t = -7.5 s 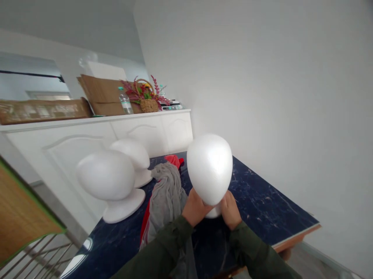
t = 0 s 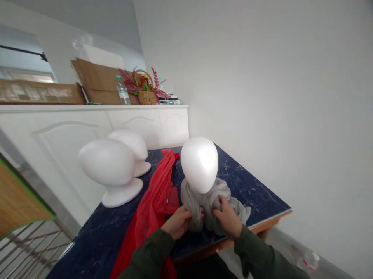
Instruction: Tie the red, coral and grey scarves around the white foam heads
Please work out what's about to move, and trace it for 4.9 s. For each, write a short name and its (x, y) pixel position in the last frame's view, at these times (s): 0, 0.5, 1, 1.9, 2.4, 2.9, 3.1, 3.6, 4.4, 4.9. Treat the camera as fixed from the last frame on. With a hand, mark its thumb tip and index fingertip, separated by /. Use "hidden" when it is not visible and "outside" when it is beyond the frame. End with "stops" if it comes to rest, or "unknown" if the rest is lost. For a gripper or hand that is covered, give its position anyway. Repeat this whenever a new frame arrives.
white foam head: (199, 168) (199, 168) (199, 168) (210, 158) (220, 140) stops
grey scarf: (211, 205) (204, 206) (198, 209) (206, 189) (215, 164) (213, 160) (213, 160) (210, 158) (216, 160) (216, 160)
coral scarf: (156, 198) (156, 198) (156, 198) (156, 198) (156, 198) (156, 198) (156, 198) (156, 198) (169, 200) (178, 196)
left hand: (196, 213)/(198, 206) (199, 218)/(196, 201) (187, 200)/(190, 196) (193, 181)/(193, 176) (194, 187)/(193, 183) (195, 188)/(194, 184) (195, 189)/(194, 185) (199, 198)/(198, 200) (156, 200)/(155, 205) (179, 186)/(182, 185)
right hand: (213, 209)/(213, 197) (190, 215)/(192, 212) (208, 201)/(210, 208) (220, 175)/(214, 175) (220, 157)/(221, 157) (223, 158)/(224, 157) (223, 159)/(224, 158) (213, 163)/(218, 158) (181, 197)/(182, 199) (183, 189)/(181, 190)

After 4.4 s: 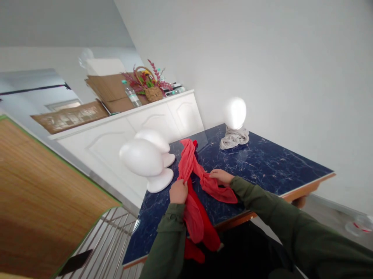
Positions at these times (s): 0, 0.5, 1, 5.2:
white foam head: (146, 163) (146, 163) (146, 163) (204, 152)
coral scarf: (197, 182) (204, 178) (231, 161) (273, 176)
left hand: (186, 182)/(186, 186) (203, 168)/(205, 167) (200, 172)/(201, 170) (209, 174)/(203, 163)
right hand: (207, 177)/(209, 179) (207, 170)/(205, 171) (240, 157)/(237, 157) (227, 152)/(222, 152)

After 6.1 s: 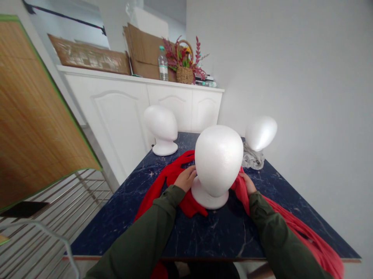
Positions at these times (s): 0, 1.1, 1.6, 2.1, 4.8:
coral scarf: (274, 211) hidden (195, 170) (190, 168) (202, 202)
left hand: (196, 171)/(201, 169) (195, 168)/(193, 162) (189, 165)/(195, 163) (184, 163)/(190, 160) (204, 197)/(206, 193)

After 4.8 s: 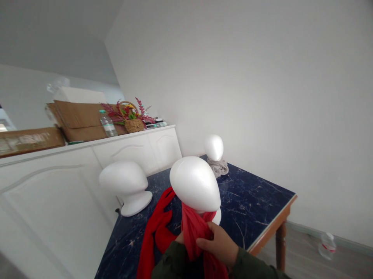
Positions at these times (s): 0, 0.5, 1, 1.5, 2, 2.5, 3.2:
white foam head: (196, 188) (196, 188) (196, 188) (196, 188) (196, 188) (193, 186) (233, 154)
coral scarf: (198, 229) (197, 229) (202, 225) (200, 223) (199, 217) (198, 222) (231, 172)
left hand: (198, 222)/(198, 218) (192, 215)/(198, 210) (203, 220)/(205, 212) (192, 221)/(193, 218) (182, 211)/(181, 206) (182, 217)/(182, 214) (187, 209)/(190, 204)
right hand: (200, 242)/(198, 231) (200, 241)/(205, 229) (214, 233)/(208, 226) (219, 218)/(221, 222) (213, 218)/(216, 211) (214, 216)/(218, 201) (238, 176)/(239, 175)

